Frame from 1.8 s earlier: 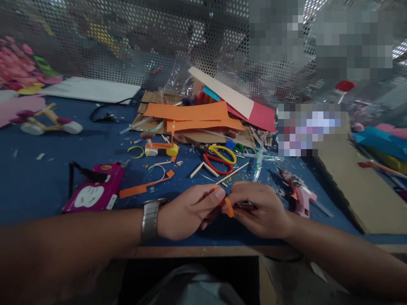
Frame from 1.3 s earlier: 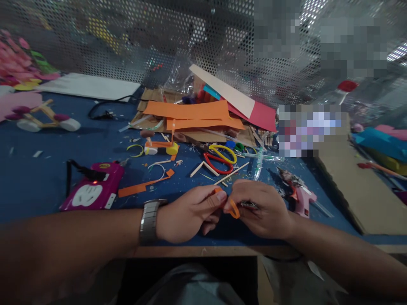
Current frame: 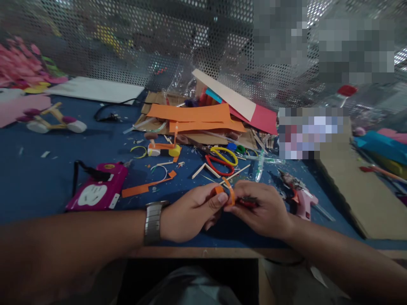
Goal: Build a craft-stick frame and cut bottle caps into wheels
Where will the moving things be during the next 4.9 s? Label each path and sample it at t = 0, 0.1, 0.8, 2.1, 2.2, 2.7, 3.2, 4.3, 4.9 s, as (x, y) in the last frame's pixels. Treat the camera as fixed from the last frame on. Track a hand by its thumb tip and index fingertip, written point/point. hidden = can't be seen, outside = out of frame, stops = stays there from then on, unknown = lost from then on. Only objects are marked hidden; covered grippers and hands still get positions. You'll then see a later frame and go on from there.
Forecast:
orange bottle cap: (220, 192) (220, 192) (220, 199) (211, 181) (211, 181) (210, 180) (224, 211) (226, 209) (224, 203)
thin orange plastic cap ring: (231, 193) (231, 193) (236, 214) (249, 175) (243, 168) hidden hidden hidden hidden
red and black utility knife: (247, 202) (247, 204) (246, 208) (253, 189) (252, 187) (242, 195) (237, 178) (231, 184) (237, 193)
left hand: (235, 193)/(225, 209) (237, 192)/(226, 210) (235, 182)/(223, 210) (218, 179)/(214, 186) (216, 182)/(214, 183) (219, 176)/(212, 185) (235, 223)/(223, 225) (238, 219)/(234, 209) (232, 210)/(230, 202)
right hand: (224, 205)/(228, 207) (224, 205)/(228, 209) (224, 207)/(223, 211) (229, 188)/(232, 189) (231, 181)/(232, 180) (226, 185)/(220, 161) (228, 184)/(223, 155) (231, 185)/(218, 171) unknown

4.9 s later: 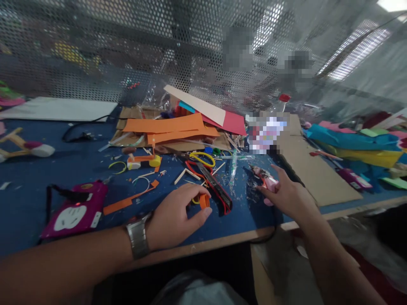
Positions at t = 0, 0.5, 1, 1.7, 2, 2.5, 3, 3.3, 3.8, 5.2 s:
orange bottle cap: (204, 202) (191, 195) (189, 197) (184, 192) (180, 187) (170, 181) (169, 183) (169, 183) (170, 183) (167, 179)
light pink hot glue gun: (267, 178) (269, 175) (243, 171) (220, 139) (209, 151) (209, 167) (210, 173) (212, 174) (215, 171) (217, 169)
left hand: (211, 207)/(210, 200) (200, 198)/(199, 198) (202, 201)/(202, 203) (199, 191)/(197, 194) (197, 182)/(193, 184) (190, 164)/(185, 171) (188, 165)/(184, 175) (191, 165)/(183, 177) (191, 167)/(188, 175) (187, 165)/(180, 172)

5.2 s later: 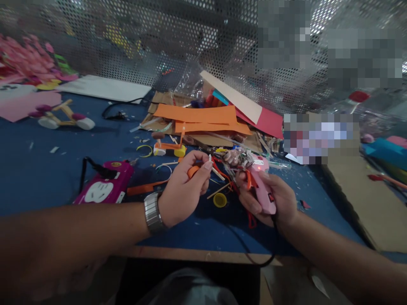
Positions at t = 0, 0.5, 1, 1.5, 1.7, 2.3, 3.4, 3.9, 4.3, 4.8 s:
orange bottle cap: (193, 172) (195, 173) (203, 177) (207, 180) (206, 180) (220, 172) (218, 170) (220, 170) (221, 173) (225, 177)
light pink hot glue gun: (254, 172) (262, 167) (262, 168) (260, 172) (262, 174) (268, 173) (271, 176) (270, 175) (272, 179) (271, 181)
left hand: (219, 160)/(207, 166) (219, 164)/(207, 171) (212, 177)/(210, 168) (211, 153)/(213, 173) (205, 149)/(210, 177) (229, 178)/(218, 168) (225, 174)/(216, 164) (227, 175)/(217, 167) (228, 178)/(219, 168) (229, 183)/(222, 171)
right hand: (255, 171)/(242, 184) (265, 165)/(251, 173) (268, 166)/(249, 174) (265, 171)/(249, 183) (265, 170)/(253, 183) (266, 176)/(255, 183) (265, 185)/(257, 189) (265, 186)/(258, 190) (259, 190)/(255, 193) (255, 194)/(240, 178)

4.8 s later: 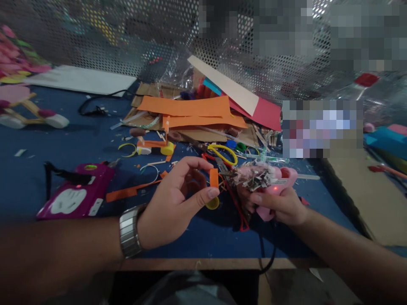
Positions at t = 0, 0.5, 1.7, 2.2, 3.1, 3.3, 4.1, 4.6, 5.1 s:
right hand: (249, 197)/(232, 178) (247, 197)/(234, 182) (245, 197)/(239, 189) (249, 202)/(234, 181) (249, 200)/(235, 184) (250, 201)/(236, 186) (249, 203)/(238, 193) stops

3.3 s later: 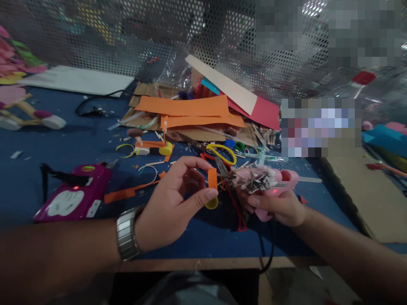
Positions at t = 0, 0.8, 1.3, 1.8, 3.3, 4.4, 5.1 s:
orange bottle cap: (212, 179) (212, 178) (212, 178) (211, 178) (208, 173) (209, 174) (208, 171)
left hand: (218, 187)/(210, 170) (217, 187)/(209, 170) (217, 186)/(209, 169) (216, 185)/(208, 168) (214, 180)/(202, 166) (216, 182)/(204, 167) (215, 178)/(205, 166)

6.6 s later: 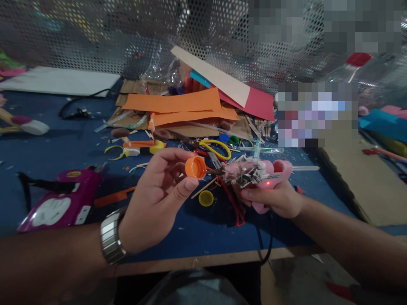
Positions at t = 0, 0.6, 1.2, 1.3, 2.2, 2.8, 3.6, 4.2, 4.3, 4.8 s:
orange bottle cap: (195, 168) (196, 168) (196, 170) (196, 170) (199, 173) (202, 175) (205, 178) stops
left hand: (201, 174)/(191, 162) (201, 174)/(192, 162) (201, 177)/(194, 162) (202, 175)/(195, 162) (205, 179)/(197, 165) (206, 179)/(199, 167) (209, 182)/(202, 170) stops
right hand: (238, 193)/(225, 180) (237, 192)/(226, 183) (238, 190)/(225, 176) (238, 190)/(225, 176) (239, 189)/(226, 175) (239, 188)/(225, 175) (239, 190)/(226, 178) (241, 195)/(230, 184) stops

